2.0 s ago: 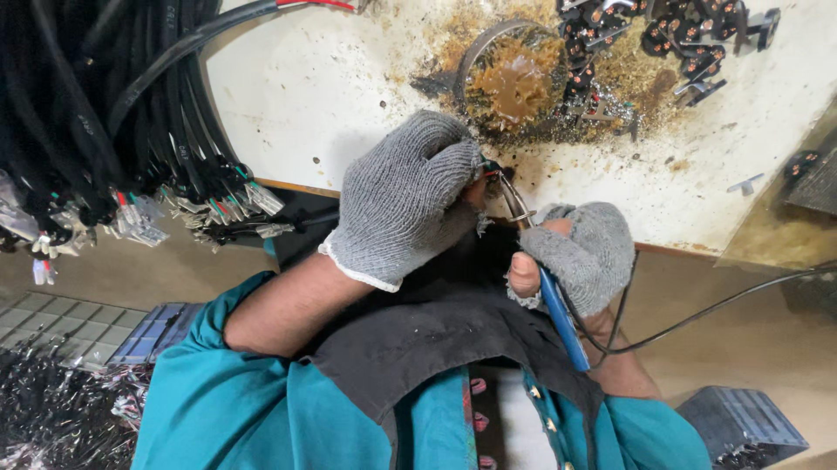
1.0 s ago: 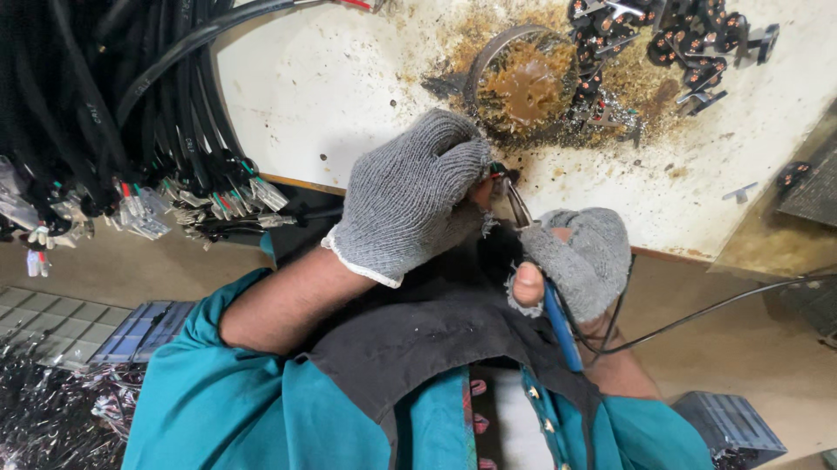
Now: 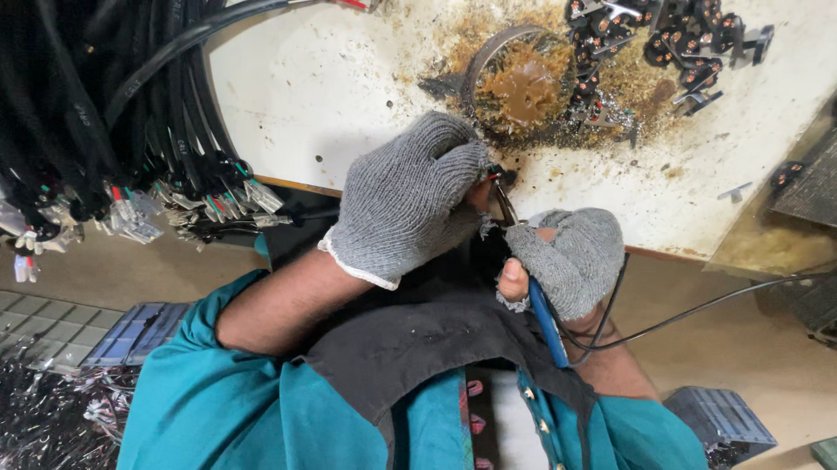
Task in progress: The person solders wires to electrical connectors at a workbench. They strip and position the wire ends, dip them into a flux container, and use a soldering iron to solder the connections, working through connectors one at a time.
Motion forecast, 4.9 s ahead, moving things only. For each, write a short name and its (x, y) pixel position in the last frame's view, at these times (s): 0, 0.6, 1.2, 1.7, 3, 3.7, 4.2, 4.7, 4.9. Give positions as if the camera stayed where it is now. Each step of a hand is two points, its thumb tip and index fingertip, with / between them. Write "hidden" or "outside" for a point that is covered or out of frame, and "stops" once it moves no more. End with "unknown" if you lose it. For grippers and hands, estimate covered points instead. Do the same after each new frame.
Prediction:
blue-handled soldering iron: (531, 274) (761, 215) (653, 224) (613, 233) (567, 229) (588, 222) (589, 220) (587, 236) (591, 244)
black three-wire cable: (485, 176) (486, 174) (488, 174) (488, 174) (493, 175) (495, 172) (495, 174) (489, 216) (392, 236)
round black connector: (501, 175) (501, 176) (501, 176) (502, 176) (505, 177) (509, 174) (509, 176) (519, 220) hidden
round black connector: hidden hidden (565, 182) (544, 207) (533, 168) stops
left hand: (483, 198)/(484, 156) (478, 195)/(476, 169) (478, 199)/(479, 159) (477, 204)/(478, 172) (482, 201)/(481, 162) (495, 190)/(480, 171) (489, 195)/(487, 172) (476, 246)/(499, 219) (410, 253)/(422, 209)
right hand: (505, 258)/(509, 234) (684, 214)/(782, 161) (589, 189)/(678, 175) (553, 206)/(557, 207) (528, 184)/(528, 188) (523, 177)/(533, 189) (524, 176)/(529, 179) (525, 219)/(518, 198) (520, 206)/(531, 202)

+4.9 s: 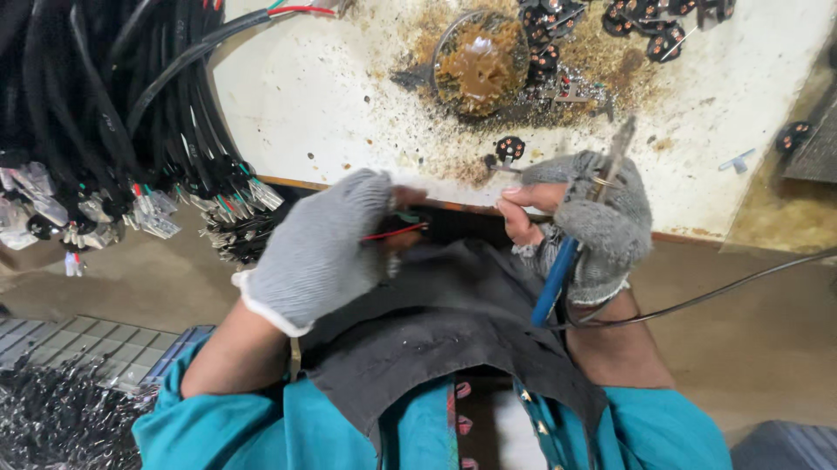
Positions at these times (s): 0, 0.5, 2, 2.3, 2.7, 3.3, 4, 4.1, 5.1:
blue-handled soldering iron: (581, 222) (590, 247) (567, 197) (579, 208) (621, 252) (600, 236) (600, 235) (613, 225) (626, 222)
black three-wire cable: (386, 228) (497, 221) hidden hidden hidden hidden hidden hidden hidden
black three-wire cable: hidden hidden (90, 127) (118, 106) (438, 265) (461, 193) (456, 207) (455, 198) (399, 175)
round black connector: (510, 149) (510, 149) (489, 166) stops
left hand: (405, 245)/(414, 202) (472, 236)/(486, 169) (145, 143)/(74, 120) (179, 168)/(142, 155) (394, 301)/(404, 257) (457, 209)/(456, 194) (476, 219)/(475, 193) (474, 213)/(469, 191) (445, 166)/(416, 164)
right hand: (507, 191)/(514, 184) (498, 227)/(513, 198) (486, 179)/(510, 185) (493, 192)/(521, 173) (524, 251)/(527, 239) (515, 223)/(522, 209) (505, 222)/(516, 209) (501, 227)/(522, 204) (528, 188)/(540, 189)

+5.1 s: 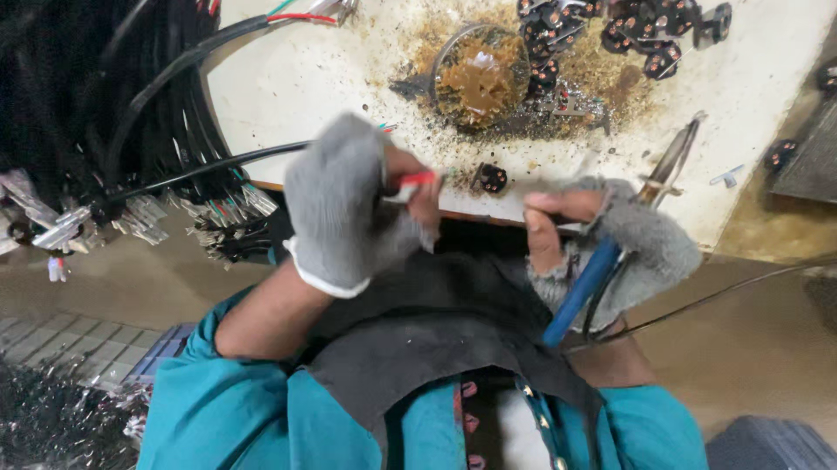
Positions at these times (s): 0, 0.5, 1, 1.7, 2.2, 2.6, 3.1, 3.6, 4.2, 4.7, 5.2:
blue-handled soldering iron: (620, 235) (569, 214) (564, 221) (544, 287) (529, 282) (529, 279) (543, 282) (533, 282) (540, 282) (590, 216) (596, 203)
black three-wire cable: (396, 185) (395, 103) (425, 193) (463, 197) (464, 197) (466, 197) stops
left hand: (442, 177)/(414, 175) (438, 107)/(412, 97) (453, 207)/(438, 189) (463, 225)/(457, 183) (463, 222)/(462, 178) (463, 220)/(465, 177) (467, 214)/(466, 175) (468, 220)/(466, 178) (465, 218)/(467, 176) (472, 212)/(464, 175) (469, 211)/(468, 175)
right hand: (524, 199)/(535, 200) (512, 195)/(520, 180) (479, 219)/(514, 183) (503, 288)/(520, 279) (503, 270)/(524, 284) (505, 248)/(512, 279) (509, 275)/(521, 254) (507, 265)/(525, 282) (509, 261)/(529, 260) (525, 214)/(583, 184) (505, 199)/(528, 190)

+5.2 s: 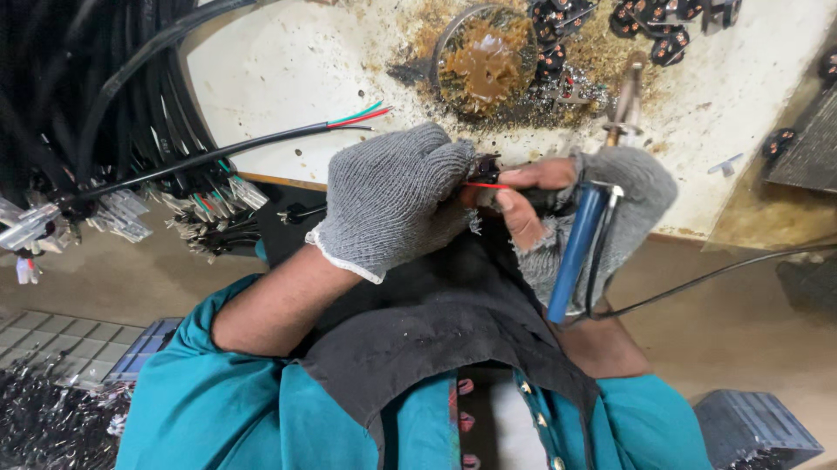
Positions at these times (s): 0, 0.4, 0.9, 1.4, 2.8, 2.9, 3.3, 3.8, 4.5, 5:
blue-handled soldering iron: (595, 193) (606, 202) (589, 218) (590, 217) (615, 197) (611, 196) (610, 196) (593, 205) (539, 200) (543, 194)
black three-wire cable: (467, 184) (460, 183) (473, 198) (459, 209) (376, 76) (376, 75) (380, 76) (408, 212) (453, 184) (463, 177)
round black connector: (485, 168) (486, 173) (497, 171) (490, 159) outside outside outside (462, 163) (480, 177) (485, 167)
left hand: (465, 201)/(466, 165) (462, 203)/(459, 176) (472, 212)/(465, 197) (469, 228)/(461, 190) (424, 81)/(396, 84) (426, 82)/(398, 82) (424, 84)/(399, 88) (435, 240)/(418, 225) (453, 209)/(448, 191) (460, 198)/(450, 172)
right hand: (503, 190)/(527, 180) (497, 198)/(539, 163) (494, 217)/(507, 212) (499, 220)/(513, 216) (531, 157)/(544, 168) (527, 166)/(540, 172) (525, 163)/(537, 169) (508, 187)/(527, 175) (490, 179)/(499, 185) (490, 180)/(512, 186)

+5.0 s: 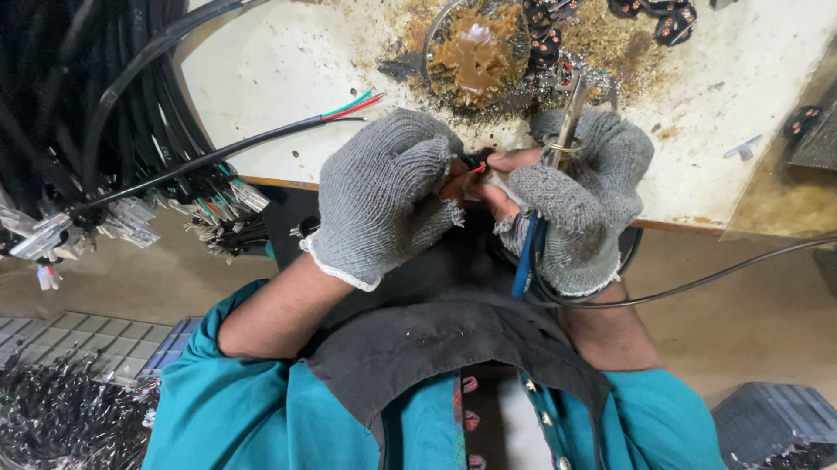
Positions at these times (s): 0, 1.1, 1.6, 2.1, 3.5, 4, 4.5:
blue-handled soldering iron: (547, 185) (536, 258) (522, 255) (533, 263) (782, 50) (601, 142) (556, 168)
round black connector: hidden hidden hidden hidden (686, 21) (534, 110) (530, 121)
right hand: (492, 173)/(514, 179) (502, 244)/(509, 228) (503, 227)/(517, 257) (499, 256)/(503, 245) (708, 26)/(750, 16) (554, 127)/(568, 118) (535, 154)/(538, 148)

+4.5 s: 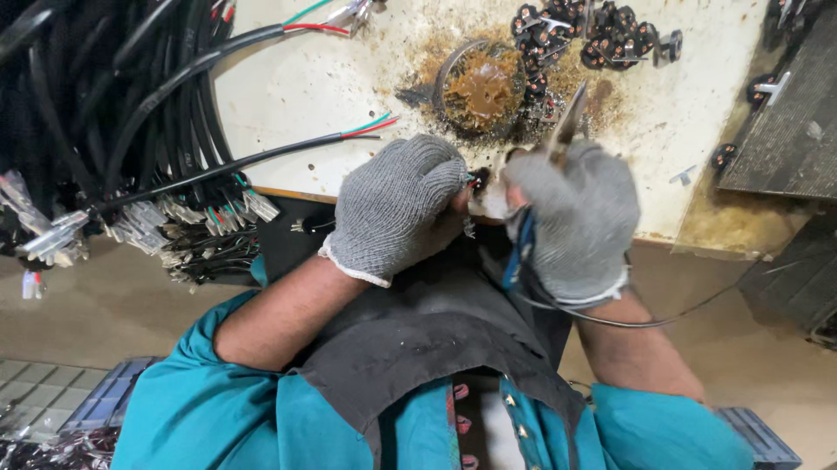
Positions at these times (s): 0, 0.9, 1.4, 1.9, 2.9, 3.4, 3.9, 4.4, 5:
blue-handled soldering iron: (539, 189) (561, 221) (609, 211) (529, 211) (559, 230) (553, 231) (569, 226) (571, 220) (578, 207)
black three-wire cable: (235, 164) (235, 164) (235, 164) (266, 148) (462, 236) (459, 241) (443, 223) (445, 217) (405, 118)
round black connector: (518, 148) (512, 164) (512, 164) (484, 175) (495, 180) stops
left hand: (457, 205)/(455, 182) (456, 214)/(455, 193) (417, 169)/(420, 142) (328, 154)/(302, 129) (465, 247)/(459, 233) (457, 250)/(464, 233) (454, 230)/(450, 220) (462, 234)/(437, 212) (436, 128)/(414, 128)
right hand: (520, 177)/(524, 171) (507, 194)/(517, 172) (506, 198)/(540, 163) (509, 195)/(496, 172) (485, 238)/(487, 227) (486, 227)/(496, 238) (483, 226)/(491, 214) (484, 228)/(490, 213) (525, 183)/(532, 178)

